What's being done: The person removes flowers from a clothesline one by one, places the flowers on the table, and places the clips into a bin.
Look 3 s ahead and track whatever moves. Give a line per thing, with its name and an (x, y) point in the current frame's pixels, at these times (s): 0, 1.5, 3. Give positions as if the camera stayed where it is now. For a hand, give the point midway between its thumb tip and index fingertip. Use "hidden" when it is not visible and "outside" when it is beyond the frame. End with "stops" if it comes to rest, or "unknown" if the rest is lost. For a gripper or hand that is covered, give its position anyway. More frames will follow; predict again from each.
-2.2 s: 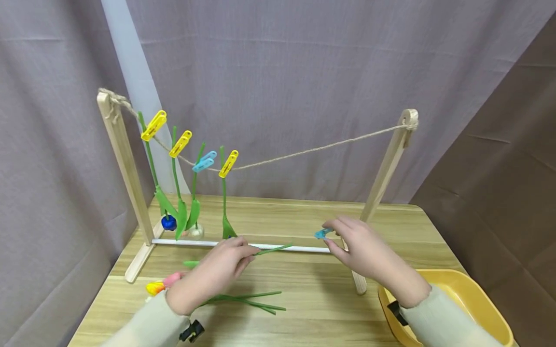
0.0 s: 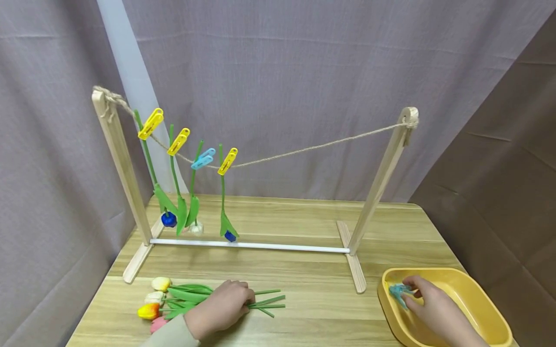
pink tulip: (208, 310) (169, 320) (169, 320)
left hand: (260, 307) (266, 288) (236, 199)
right hand: (409, 291) (391, 267) (259, 174)

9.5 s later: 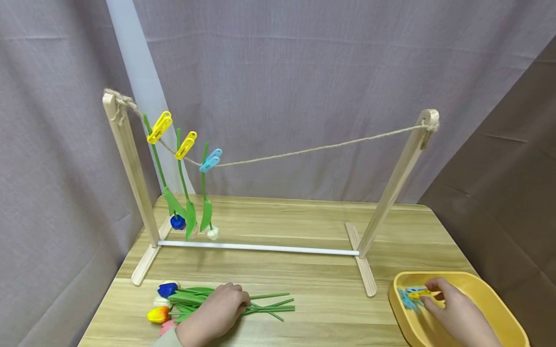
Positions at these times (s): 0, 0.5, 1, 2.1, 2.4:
yellow clothespin: (418, 293) (425, 315) (425, 315) hidden hidden
left hand: (257, 307) (259, 301) (253, 283) (219, 196) (219, 188)
right hand: (430, 290) (424, 280) (400, 265) (312, 207) (273, 183)

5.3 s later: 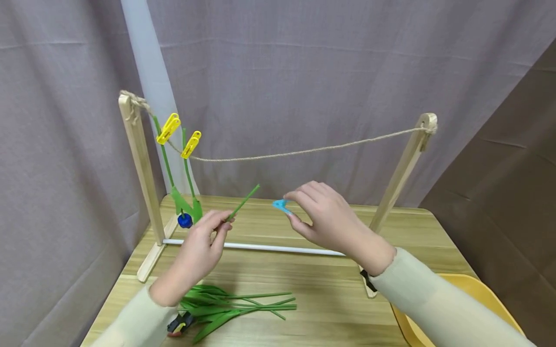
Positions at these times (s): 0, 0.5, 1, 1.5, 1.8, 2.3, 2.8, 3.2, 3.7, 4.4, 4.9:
blue clothespin: (282, 206) (328, 241) (381, 260) (415, 282) (418, 284) (417, 284) (417, 287) (418, 289) (417, 294) hidden hidden
white tulip: (227, 222) (225, 243) (232, 260) (225, 275) (225, 284) (224, 289) (224, 293) (225, 294) (221, 304) stops
left hand: (243, 220) (253, 235) (260, 254) (262, 270) (263, 281) (263, 288) (265, 295) (264, 299) (264, 299) (267, 275) (236, 228)
right hand: (297, 206) (341, 238) (395, 258) (429, 280) (432, 282) (431, 282) (431, 285) (432, 286) (431, 285) (392, 266) (334, 243)

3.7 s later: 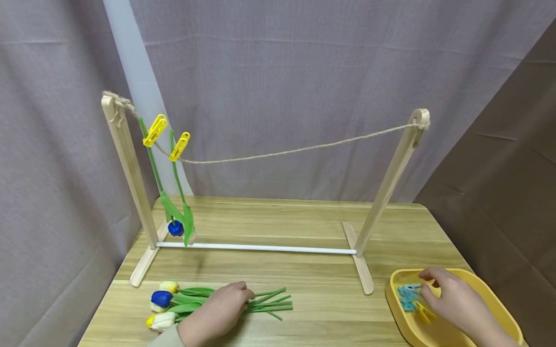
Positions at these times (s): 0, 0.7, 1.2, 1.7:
left hand: (260, 301) (262, 276) (229, 230) (195, 184)
right hand: (427, 281) (388, 263) (329, 242) (268, 200)

